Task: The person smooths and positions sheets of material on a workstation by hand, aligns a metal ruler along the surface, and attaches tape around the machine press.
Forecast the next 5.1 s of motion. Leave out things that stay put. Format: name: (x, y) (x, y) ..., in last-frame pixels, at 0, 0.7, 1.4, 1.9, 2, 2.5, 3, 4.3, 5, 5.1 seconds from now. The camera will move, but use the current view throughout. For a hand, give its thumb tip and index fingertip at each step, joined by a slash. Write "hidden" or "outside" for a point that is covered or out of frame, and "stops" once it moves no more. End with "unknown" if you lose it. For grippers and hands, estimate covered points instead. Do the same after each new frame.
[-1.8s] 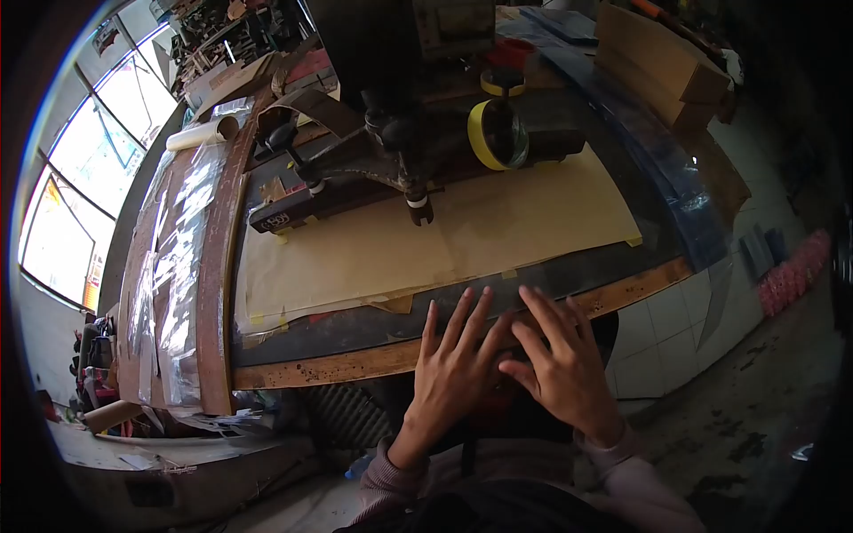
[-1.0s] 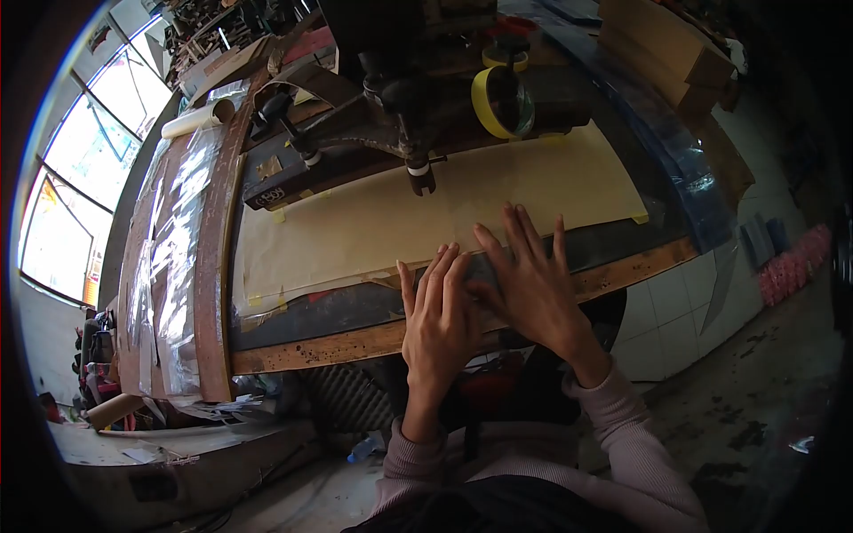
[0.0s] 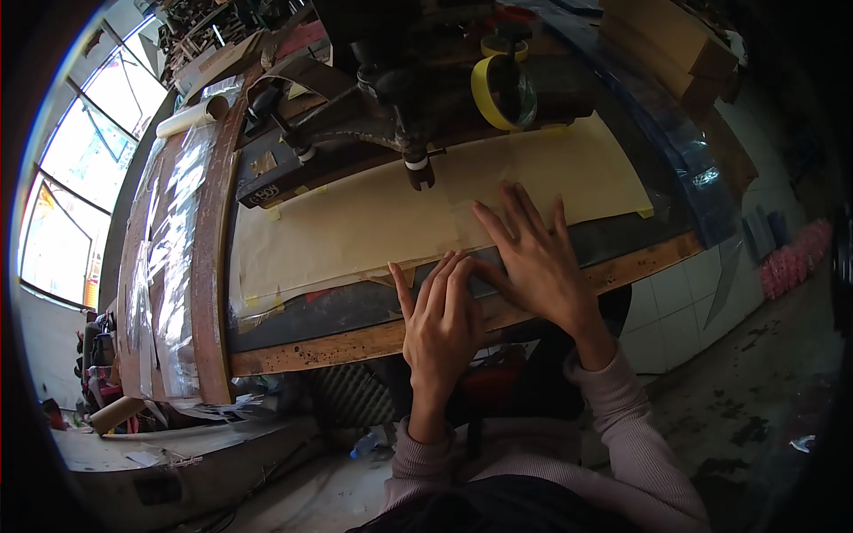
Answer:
clear plastic film strip: (473, 229) (473, 228) (478, 211) (482, 205) (482, 205) (482, 205) (482, 205) (482, 205) (477, 212) (474, 207)
left hand: (464, 296)/(467, 259) (465, 296)/(468, 260) (468, 297)/(472, 265) (467, 295)/(476, 281) (471, 296)/(477, 283) (469, 297)/(477, 284) (470, 295)/(477, 284) (459, 301)/(470, 282) (495, 315)/(498, 289) (490, 313)/(494, 287)
right hand: (470, 265)/(486, 204) (472, 265)/(488, 201) (473, 265)/(487, 202) (489, 299)/(504, 264) (492, 293)/(503, 262) (495, 290)/(503, 261) (496, 289)/(504, 260) (529, 321)/(516, 281) (495, 228)/(485, 199) (485, 211)/(477, 183)

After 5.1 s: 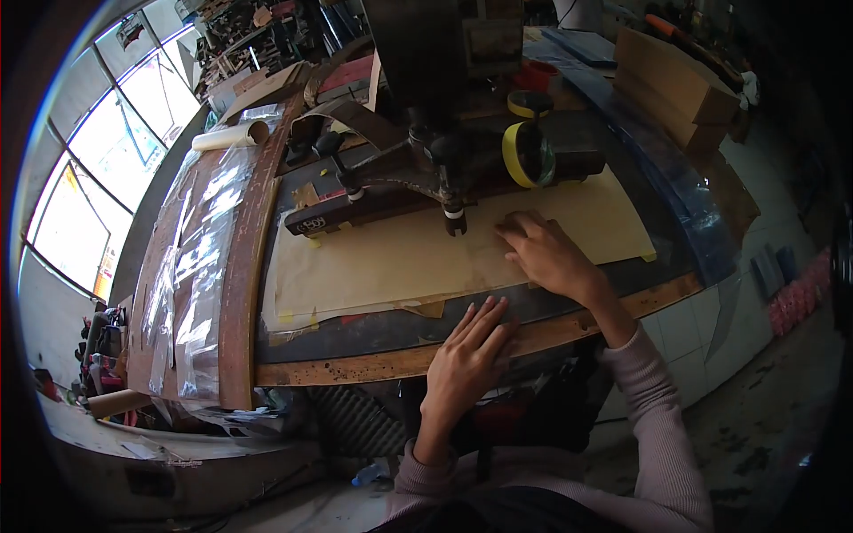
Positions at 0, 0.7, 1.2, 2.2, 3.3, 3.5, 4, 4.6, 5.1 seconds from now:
clear plastic film strip: (498, 251) (494, 267) (505, 268) (515, 262) (515, 264) (516, 265) (517, 264) stops
left hand: (508, 343)/(512, 320) (506, 347)/(512, 317) (482, 307)/(492, 272) (484, 307)/(493, 273) (484, 318)/(498, 276) (485, 319)/(499, 276) (484, 318)/(500, 273) (486, 314)/(501, 274) (478, 314)/(505, 274)
right hand: (507, 255)/(502, 230) (518, 271)/(511, 264) (538, 280)/(533, 267) (537, 297)/(537, 276) (530, 305)/(527, 285) (531, 306)/(526, 287) (534, 303)/(526, 286) (534, 297)/(533, 265) (537, 294)/(542, 268)

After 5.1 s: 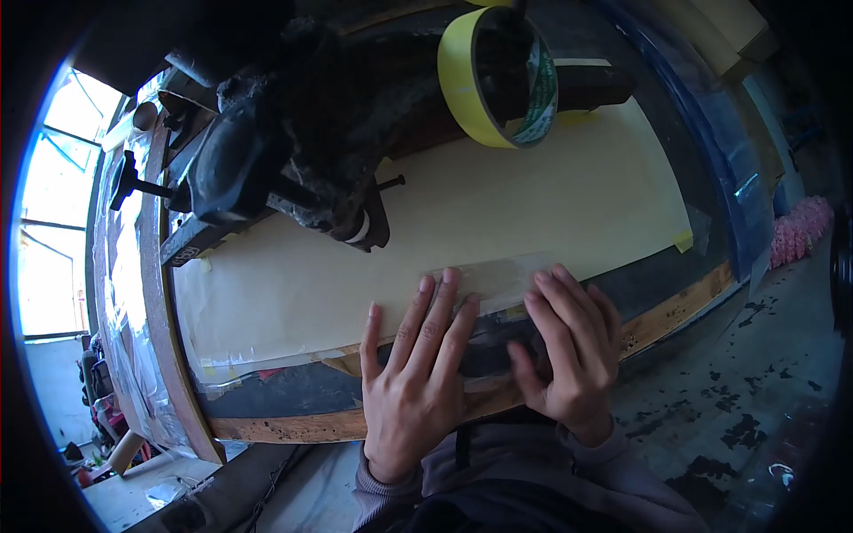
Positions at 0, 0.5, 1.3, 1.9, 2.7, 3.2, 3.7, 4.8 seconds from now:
clear plastic film strip: (496, 298) (495, 298) (488, 309) (489, 302) (488, 310) (483, 302) (485, 308) (503, 234)
left hand: (429, 364)/(468, 299) (429, 367)/(467, 301) (443, 375)/(460, 322) (444, 367)/(448, 332) (424, 371)/(457, 287) (452, 356)/(456, 291) (485, 378)/(476, 306) (492, 243)/(463, 187)
right hand: (521, 338)/(531, 290) (521, 346)/(537, 308) (518, 349)/(527, 311) (522, 344)/(528, 311) (528, 342)/(521, 285) (522, 343)/(511, 273) (519, 344)/(516, 279) (513, 225)/(508, 177)

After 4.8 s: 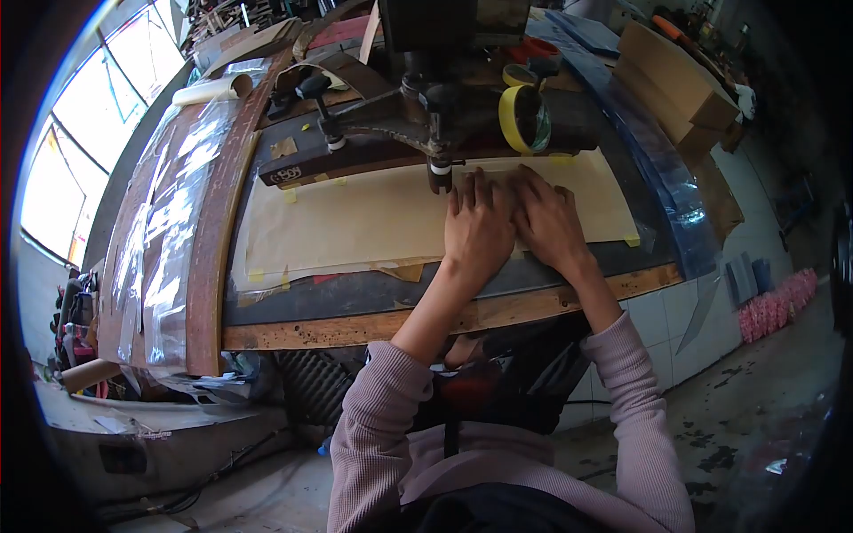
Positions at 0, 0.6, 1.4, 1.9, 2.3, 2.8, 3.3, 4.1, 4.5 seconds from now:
left hand: (504, 220)/(493, 181) (501, 206)/(486, 174) (495, 208)/(488, 184) (494, 207)/(486, 180) (495, 204)/(485, 177) (492, 201)/(485, 177) stops

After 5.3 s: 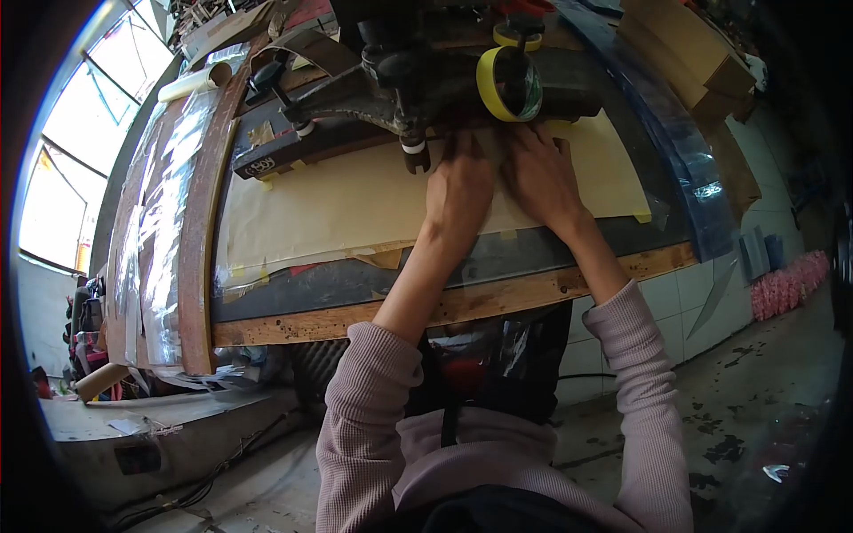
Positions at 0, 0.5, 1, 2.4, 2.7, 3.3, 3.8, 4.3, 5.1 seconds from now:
clear plastic film strip: (498, 184) (497, 184) (501, 184) (496, 183) (496, 181) (498, 193) (473, 194) stops
left hand: (474, 168)/(468, 144) (483, 176)/(469, 147) (487, 180)/(469, 142) (480, 176)/(466, 141) (482, 176)/(467, 142) (484, 185)/(470, 155) (395, 350)/(396, 336) (405, 358)/(401, 360) (405, 349)/(400, 350)
right hand: (509, 161)/(506, 131) (504, 171)/(511, 138) (505, 172)/(507, 139) (505, 171)/(509, 139) (505, 171)/(509, 139) (513, 170)/(513, 140) (435, 406)/(430, 400) (436, 389)/(435, 386) (437, 388)/(437, 386)

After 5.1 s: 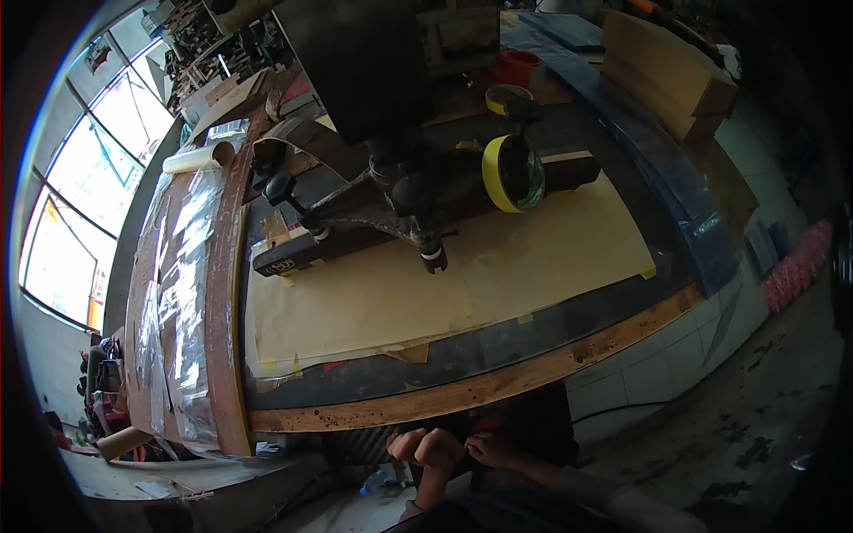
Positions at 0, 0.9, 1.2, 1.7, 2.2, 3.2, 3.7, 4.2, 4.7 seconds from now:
clear plastic film strip: (490, 277) (490, 277) (490, 277) (492, 341) (489, 312) (472, 362) (459, 441) (449, 416) (509, 371)
left hand: (438, 427)/(434, 429) (424, 482)/(416, 483) (409, 490)/(416, 489) (451, 405)/(444, 386) (476, 331)/(466, 320) (390, 399)/(412, 378) (281, 459)/(284, 452) (430, 450)/(428, 434) (515, 386)/(522, 347)
right hand: (468, 449)/(467, 447) (517, 408)/(528, 382) (523, 391)/(518, 372) (540, 488)/(536, 470) (535, 451)/(532, 415) (507, 470)/(493, 443) (694, 366)/(699, 372) (480, 460)/(485, 452) (500, 497)/(491, 470)

